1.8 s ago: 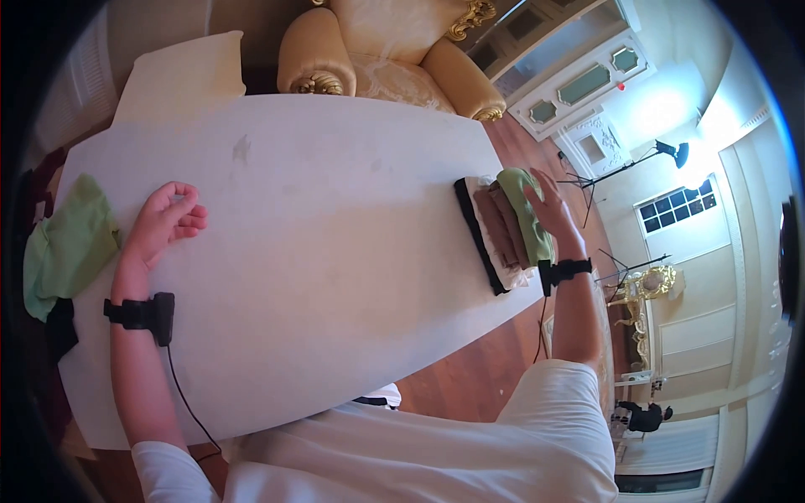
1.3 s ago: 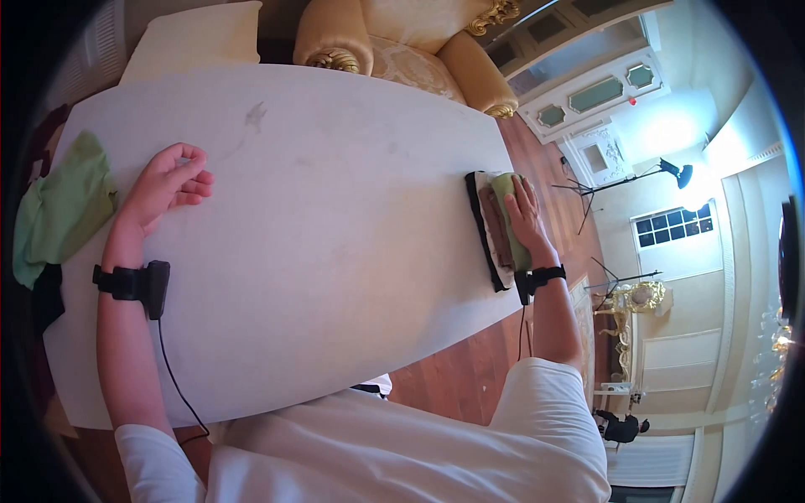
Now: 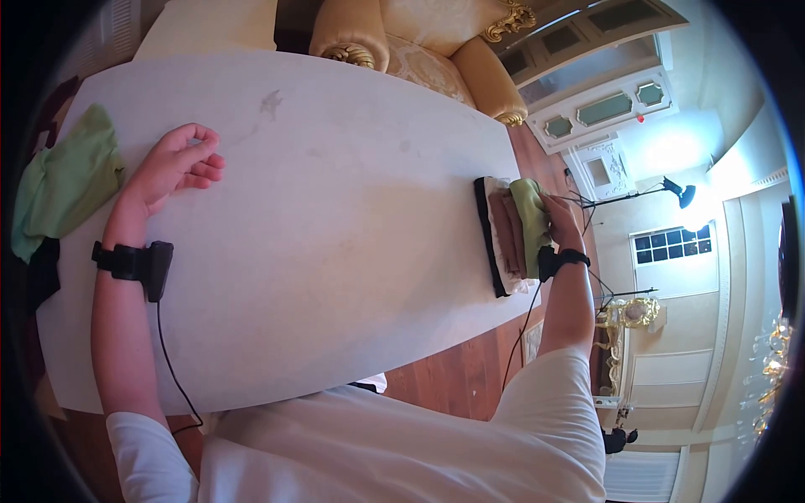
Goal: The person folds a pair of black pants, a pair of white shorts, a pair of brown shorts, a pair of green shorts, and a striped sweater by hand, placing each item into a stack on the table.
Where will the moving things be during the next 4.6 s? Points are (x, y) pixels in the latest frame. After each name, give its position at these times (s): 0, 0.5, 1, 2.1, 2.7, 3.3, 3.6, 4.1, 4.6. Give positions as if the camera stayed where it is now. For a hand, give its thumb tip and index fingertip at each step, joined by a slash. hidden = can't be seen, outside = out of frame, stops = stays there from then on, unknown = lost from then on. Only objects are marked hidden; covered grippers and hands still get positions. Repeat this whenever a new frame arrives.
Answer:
green sleeveless hoodie: (68, 180) (68, 180) (68, 180) (68, 180) (68, 180) (68, 180) (63, 172) (78, 117) (240, 213)
left hand: (216, 138)/(216, 145) (217, 138)/(216, 145) (217, 137)/(216, 144) (217, 137)/(217, 144) (215, 134)/(218, 142) (217, 144)/(218, 144) (138, 158)/(136, 135) unknown
right hand: (541, 193)/(536, 196) (553, 194)/(548, 192) (543, 189)/(547, 183) (523, 180)/(539, 164) (257, 128)/(259, 121) (231, 145)/(236, 130) (239, 141)/(245, 127) (235, 135)/(241, 120) (305, 157)/(296, 117)

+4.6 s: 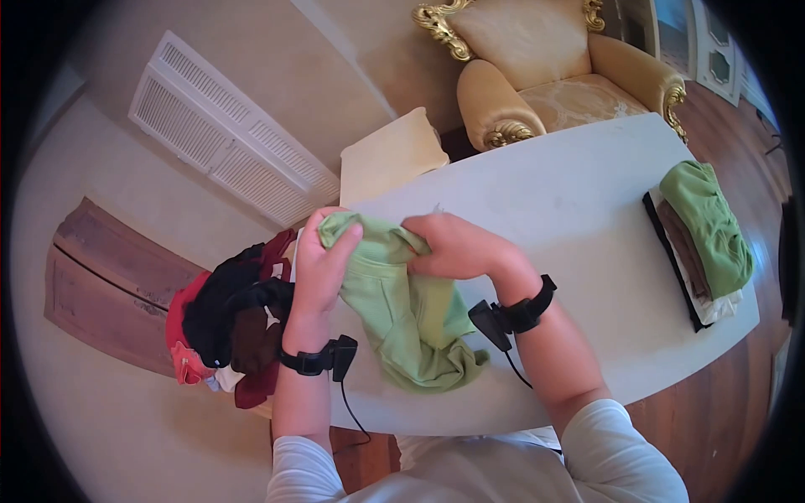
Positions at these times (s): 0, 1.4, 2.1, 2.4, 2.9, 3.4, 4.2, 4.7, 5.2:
green sleeveless hoodie: (402, 306) (425, 269) (420, 267) (434, 287) (443, 281) (459, 271) stops
left hand: (356, 229)/(352, 217) (349, 299)/(334, 289) (325, 354)/(317, 344) (312, 341)/(311, 337) (306, 298)/(309, 302) (334, 323)/(331, 322) (326, 303)/(327, 301) (333, 305)/(328, 295) (321, 299)/(325, 291)
right hand: (410, 267)/(404, 242) (456, 220)/(455, 181) (460, 306)/(442, 260) (494, 325)/(473, 281) (479, 339)/(449, 312) (460, 330)/(449, 312) (463, 335)/(444, 317) (466, 333)/(447, 315) (469, 333)/(450, 316)

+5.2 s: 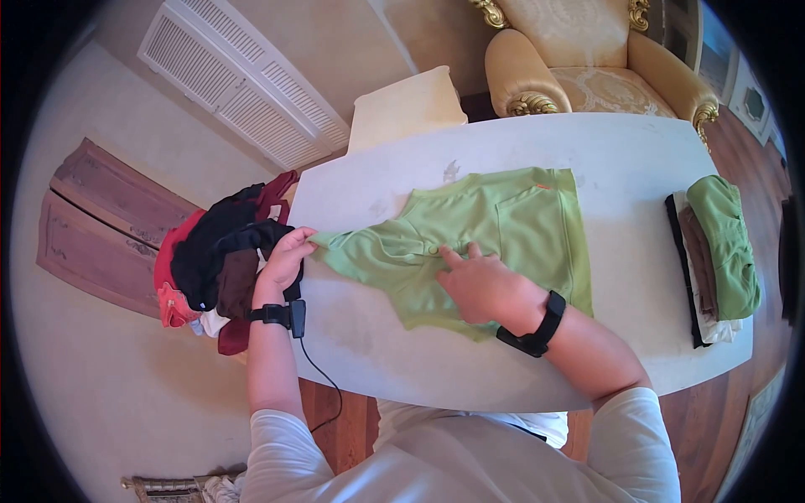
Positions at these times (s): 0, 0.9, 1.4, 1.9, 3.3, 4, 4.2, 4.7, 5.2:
green sleeveless hoodie: (465, 239) (464, 238) (464, 236) (462, 249) (474, 238) (483, 257) (488, 253) (492, 245) (486, 255)
left hand: (317, 246)/(322, 238) (342, 245)/(333, 237) (339, 254)/(318, 236) (320, 248)/(323, 248) (377, 228)/(375, 225) (416, 258)/(401, 235) (452, 260)/(432, 223) (497, 336)/(492, 306) (492, 333)/(496, 319)
right hand: (471, 302)/(452, 281) (471, 301)/(452, 281) (476, 299)/(458, 279) (501, 263)/(491, 249) (490, 275)/(491, 268) (529, 217)/(524, 188) (555, 202)/(555, 171) (550, 191)/(554, 160) (559, 198)/(566, 182)

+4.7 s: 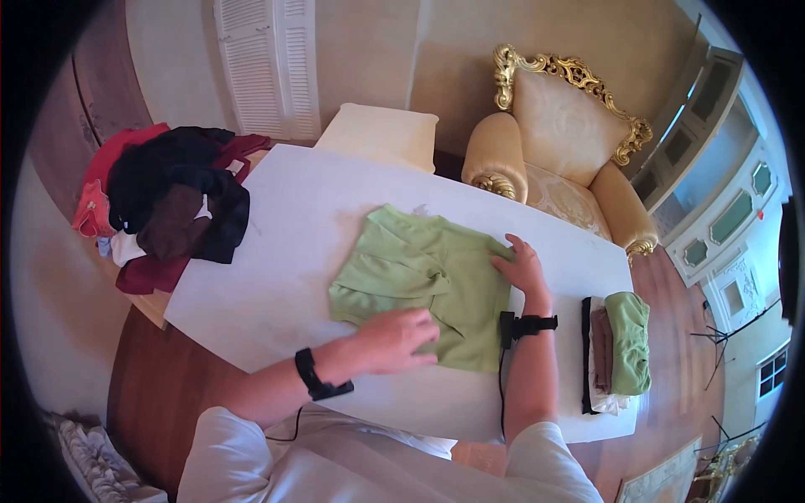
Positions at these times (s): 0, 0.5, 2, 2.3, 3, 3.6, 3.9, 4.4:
green sleeveless hoodie: (428, 287) (433, 292) (419, 304) (391, 307) (370, 292) (374, 291) (379, 288) (383, 289)
left hand: (428, 362)/(429, 335) (420, 359)/(427, 348) (330, 368)/(338, 353) (312, 329)/(323, 308) (306, 304)/(291, 264) (299, 305)/(288, 261) (368, 329)/(365, 289) (377, 326)/(365, 282)
right hand: (496, 261)/(508, 239) (507, 269)/(514, 259) (506, 317)/(488, 295) (482, 287)/(469, 269) (441, 272)/(441, 243) (441, 260)/(451, 232) (451, 278)/(454, 246) (450, 277)/(451, 242)

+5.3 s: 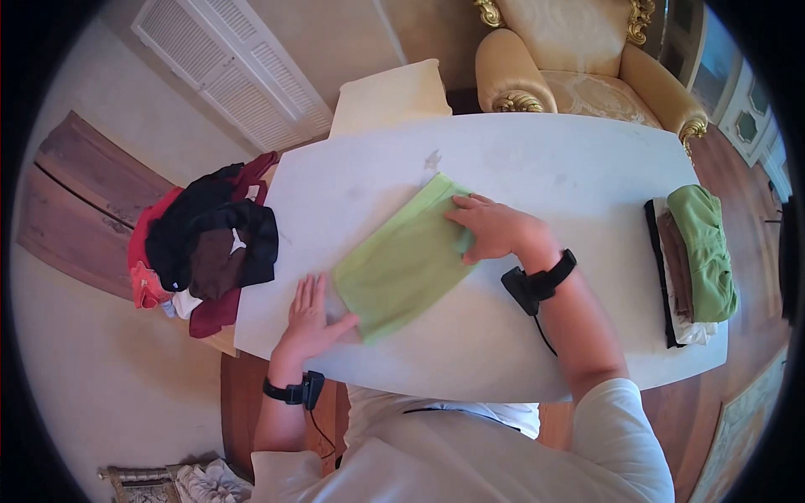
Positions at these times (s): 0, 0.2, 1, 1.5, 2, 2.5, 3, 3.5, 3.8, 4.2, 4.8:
green sleeveless hoodie: (402, 262) (402, 261) (414, 244) (409, 263) (402, 257) (391, 241) (420, 236) (430, 269) stops
left hand: (353, 318)/(321, 276) (340, 309)/(323, 276) (395, 240)/(366, 239) (360, 274)/(370, 239) (356, 297)/(370, 267) (330, 217)/(344, 221) (389, 248)/(374, 249) (392, 262)/(380, 261) (392, 233)/(374, 224) (392, 203)/(382, 206) (393, 252)/(378, 269)
right hand: (470, 259)/(451, 214) (455, 261)/(432, 221) (413, 321)/(401, 257) (423, 309)/(393, 280) (419, 293)/(384, 279) (420, 213)/(399, 207) (448, 238)/(438, 193) (465, 238)/(462, 208) (470, 235)/(469, 200) (469, 248)/(467, 209) (462, 247)/(465, 211)

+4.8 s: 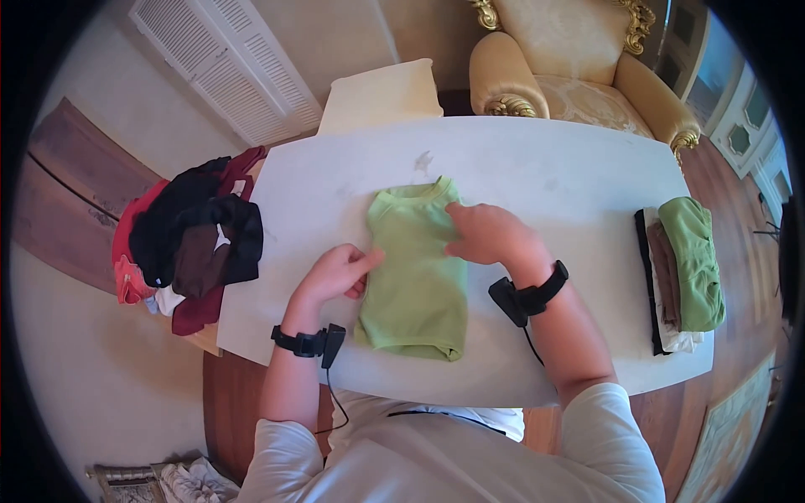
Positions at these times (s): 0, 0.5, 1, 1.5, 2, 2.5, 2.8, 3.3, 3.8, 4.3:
green sleeveless hoodie: (414, 272) (411, 270) (406, 249) (405, 245) (397, 255) (399, 251) (391, 181) (380, 268) (373, 290) (392, 264)
left hand: (381, 254)/(365, 271) (384, 260)/(375, 259) (372, 212)/(383, 217) (368, 207)/(366, 182) (379, 226)/(378, 188) (371, 223)/(361, 202) (352, 185)/(338, 161) (346, 330)/(352, 311) (350, 340)/(351, 308) (352, 250)/(342, 243)
right hand: (451, 250)/(455, 214) (446, 249)/(451, 200) (445, 220)/(460, 176) (446, 203)/(452, 172) (434, 228)/(430, 197) (432, 210)/(429, 204) (440, 179)/(430, 162) (420, 322)/(397, 306) (428, 320)/(411, 315) (410, 239)/(421, 222)

